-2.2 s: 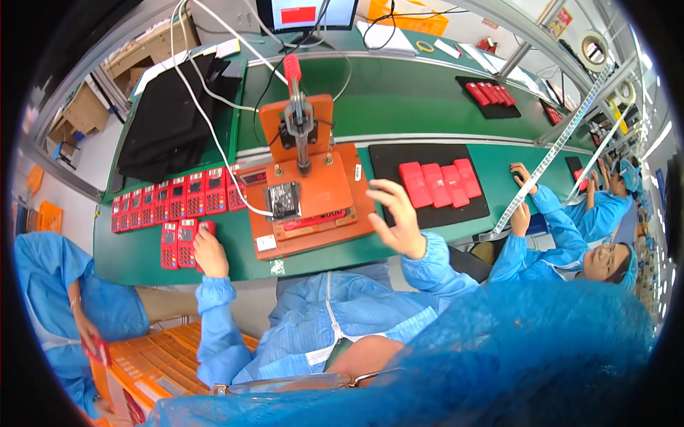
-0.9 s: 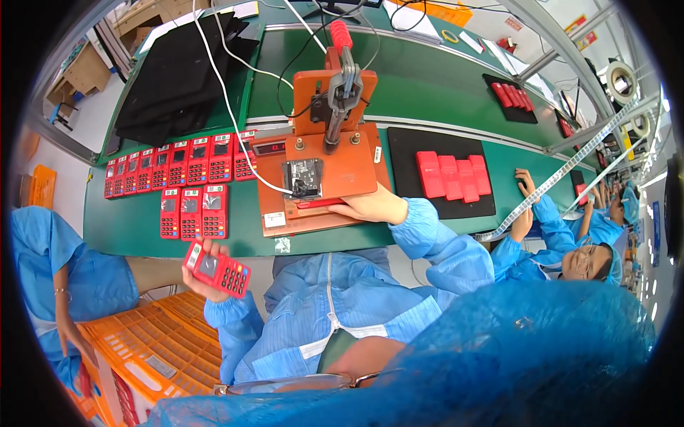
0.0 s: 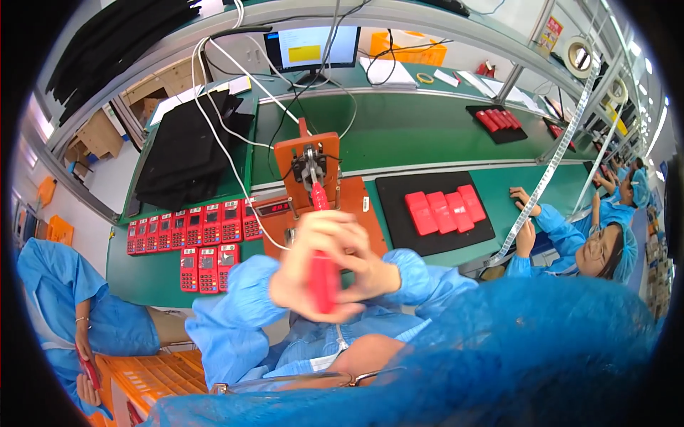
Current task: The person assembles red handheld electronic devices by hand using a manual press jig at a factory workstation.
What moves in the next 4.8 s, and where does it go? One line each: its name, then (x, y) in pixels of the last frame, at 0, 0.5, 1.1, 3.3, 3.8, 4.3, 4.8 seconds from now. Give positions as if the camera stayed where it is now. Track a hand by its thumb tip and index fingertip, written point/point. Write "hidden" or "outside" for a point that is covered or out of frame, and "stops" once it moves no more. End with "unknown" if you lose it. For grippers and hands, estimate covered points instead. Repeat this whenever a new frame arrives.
red handheld keypad device: (324, 280) (433, 252) (429, 228) hidden (328, 249) stops
red handheld keypad device: (326, 249) (326, 249) (326, 249) (405, 208) (401, 209) (457, 195) (500, 203)
black foam mat: (434, 212) (434, 212) (434, 212) (434, 212) (439, 211) (481, 192) (510, 203)
press lever with red handle: (320, 200) (322, 201) (311, 112) (324, 204) (307, 111) stops
left hand: (361, 301)/(346, 253) (374, 226)/(373, 203) (272, 228)/(265, 224) (374, 243)/(380, 213) (334, 64)/(330, 47) (209, 159)/(190, 156) (153, 159)/(150, 153)
right hand: (330, 295)/(336, 257) (446, 257)/(431, 243) (431, 242)/(428, 215) (383, 228)/(408, 196) (392, 213)/(388, 195) (448, 189)/(448, 173) (417, 260)/(416, 235)

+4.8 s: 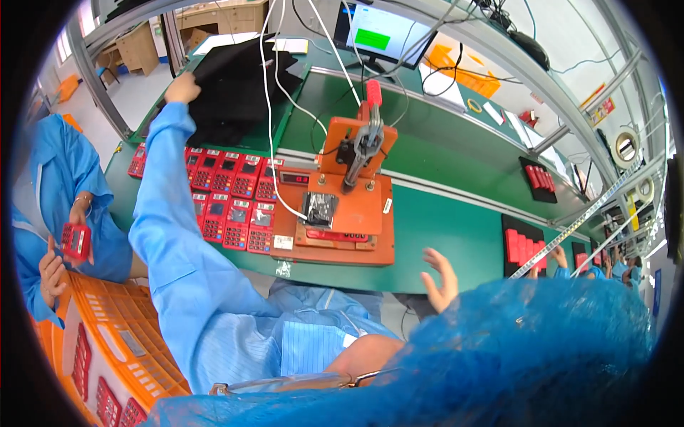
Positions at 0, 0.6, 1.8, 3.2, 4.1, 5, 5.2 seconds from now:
red handheld keypad device: (337, 235) (337, 235) (337, 235) (235, 287) (466, 233) (479, 243) (483, 249)
red handheld keypad device: hidden hidden (309, 292) (342, 235) stops
red handheld keypad device: hidden hidden hidden hidden (172, 234) (161, 220) (166, 200)
black foam mat: (230, 85) (232, 183) (445, 237) stops
press lever with red handle: (373, 93) (373, 93) (373, 93) (373, 93) (368, 181) (373, 95) (373, 95)
left hand: (192, 87)/(191, 80) (225, 291)/(220, 299) (325, 294)/(310, 271) (214, 281)/(227, 258) (388, 236)/(403, 211) (192, 208)/(162, 207) (193, 190)/(161, 186)
right hand: (422, 275)/(429, 250) (285, 268)/(290, 237) (305, 296)/(317, 260) (403, 191)/(397, 187) (469, 233)/(470, 227) (473, 255)/(489, 245) (443, 226)/(460, 207)

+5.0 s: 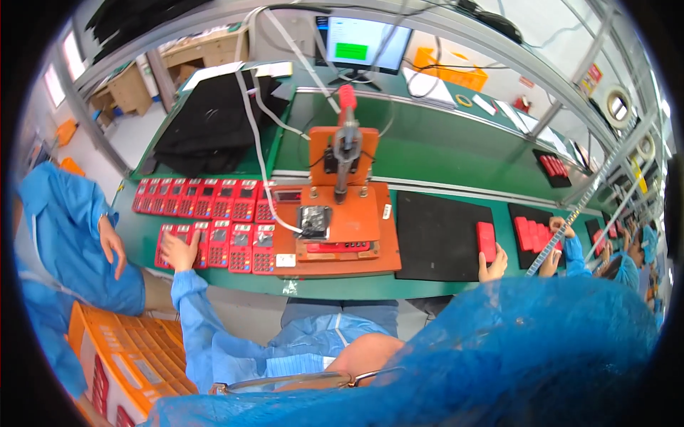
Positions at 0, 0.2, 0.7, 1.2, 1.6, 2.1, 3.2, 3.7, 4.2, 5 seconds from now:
red handheld keypad device: (338, 247) (338, 247) (338, 247) (338, 247) (328, 243) (230, 287) (443, 227) (471, 237) (473, 241) (475, 241)
red handheld keypad device: (167, 246) (170, 226) (188, 238) (446, 263) (418, 260) (335, 247) hidden (344, 245) stops
red handheld keypad device: (183, 241) (183, 241) (183, 241) (183, 241) (183, 241) (183, 241) (183, 241) (185, 237) (188, 233) (340, 288)
press lever with red handle: (347, 98) (347, 98) (347, 98) (347, 98) (347, 98) (347, 98) (359, 173) (365, 94) stops
left hand: (195, 232)/(166, 232) (195, 214)/(164, 212) (191, 223)/(180, 218) (326, 263)/(310, 235) (317, 249)/(315, 214) (200, 272)/(223, 252) (401, 241)/(414, 186) (386, 59)/(380, 37) (194, 219)/(166, 209) (351, 296)/(337, 279)
right hand: (482, 255)/(498, 243) (448, 228)/(463, 206) (411, 276)/(420, 252) (441, 274)/(438, 246) (423, 284)/(424, 251) (342, 255)/(335, 230) (439, 229)/(448, 212) (465, 221)/(478, 207) (467, 237)/(485, 221) (314, 316)/(344, 264)

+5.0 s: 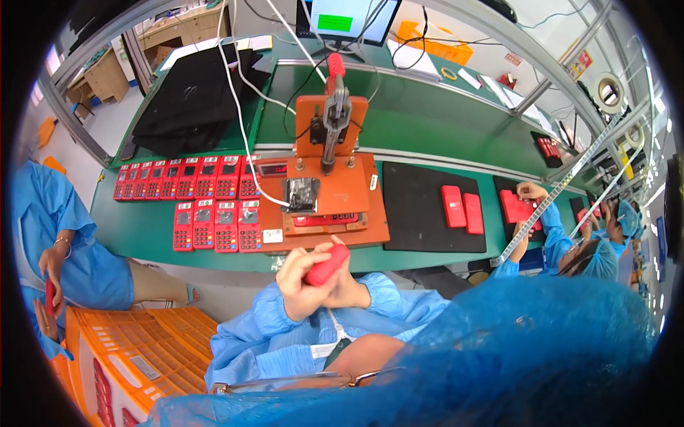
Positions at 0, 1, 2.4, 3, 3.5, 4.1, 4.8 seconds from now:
red handheld keypad device: (325, 220) (227, 242) (397, 198) (439, 206) (439, 212) stops
red handheld keypad device: (327, 265) (326, 217) hidden (332, 220) (332, 220) (332, 220) (314, 221)
red handheld keypad device: (183, 226) (183, 226) (183, 226) (182, 227) (181, 227) (275, 267) (395, 223)
press lever with red handle: (336, 65) (336, 65) (364, 145) (344, 62) stops
left hand: (340, 271)/(324, 255) (190, 238)/(213, 211) (395, 205)/(407, 158) (317, 58)/(305, 36) (191, 217)/(159, 213) (269, 266)/(250, 249) (295, 230)/(293, 193)
right hand: (304, 295)/(329, 239) (337, 224)/(331, 200) (388, 212)/(401, 183) (433, 205)/(445, 190) (420, 194)/(434, 175) (294, 290)/(300, 260) (392, 244)/(393, 209)

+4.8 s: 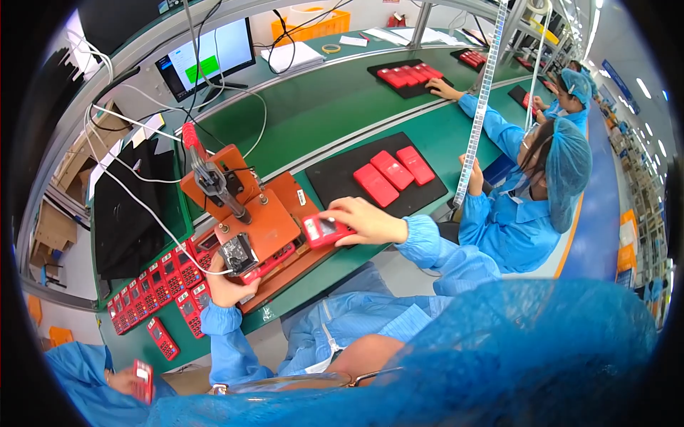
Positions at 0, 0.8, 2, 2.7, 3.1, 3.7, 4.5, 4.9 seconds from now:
red handheld keypad device: (267, 263) (248, 320) (352, 199) (412, 163) stops
red handheld keypad device: (327, 228) (274, 257) (274, 257) (274, 257) (274, 257) (218, 312) (217, 336) (262, 303)
red handheld keypad device: (142, 381) (142, 381) hidden (176, 334) (329, 242) (276, 259) (262, 271) (267, 267)
press lever with red handle: (190, 136) (196, 129) (188, 140) (188, 140) (188, 140) (188, 140) (192, 175) (228, 221)
left hand: (257, 280)/(237, 250) (238, 332)/(226, 296) (162, 154)/(148, 144) (176, 328)/(168, 326) (280, 295)/(254, 279) (201, 325)/(197, 294) (201, 345)/(197, 311) (306, 308)/(269, 272)
right hand: (341, 244)/(322, 215) (189, 130)/(200, 104) (347, 211)/(348, 178) (317, 282)/(303, 245) (329, 258)/(317, 230) (291, 256)/(275, 243) (186, 192)/(170, 181) (272, 303)/(245, 275)

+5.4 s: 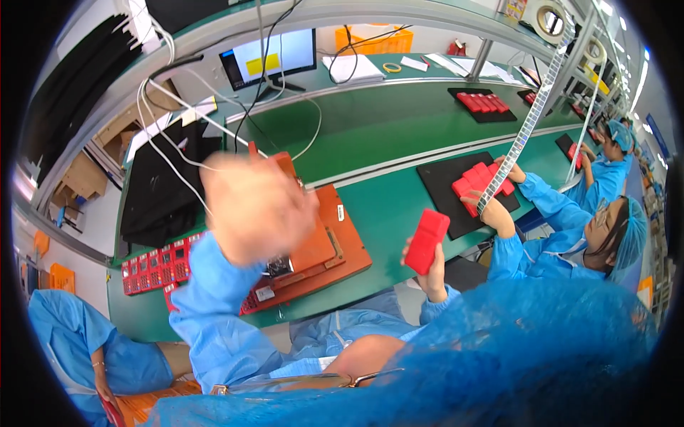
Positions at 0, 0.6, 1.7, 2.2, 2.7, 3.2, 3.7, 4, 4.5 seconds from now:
red handheld keypad device: (426, 241) (392, 222) (311, 265) stops
red handheld keypad device: (306, 273) (307, 269) (238, 306) (346, 248) (447, 197) stops
black foam mat: (162, 184) (162, 184) (162, 184) (162, 184) (162, 184) (162, 184) (151, 188) (143, 192) (182, 318)
press lever with red handle: (262, 197) (254, 132) (230, 115) (287, 206) (263, 201) (245, 135) stops
left hand: (297, 190)/(294, 175) (287, 287)/(270, 255) (212, 317)/(208, 282) (348, 275)/(333, 209) (294, 188)/(289, 190) (166, 219)/(157, 216) (173, 184)/(163, 179) (119, 229)/(114, 217) (250, 351)/(247, 363)
right hand: (439, 242)/(421, 229) (396, 242)/(394, 211) (228, 130)/(230, 99) (338, 256)/(336, 227) (438, 202)/(454, 184) (446, 233)/(458, 210) (412, 244)/(413, 220) (369, 285)/(357, 265) (258, 344)/(242, 329)

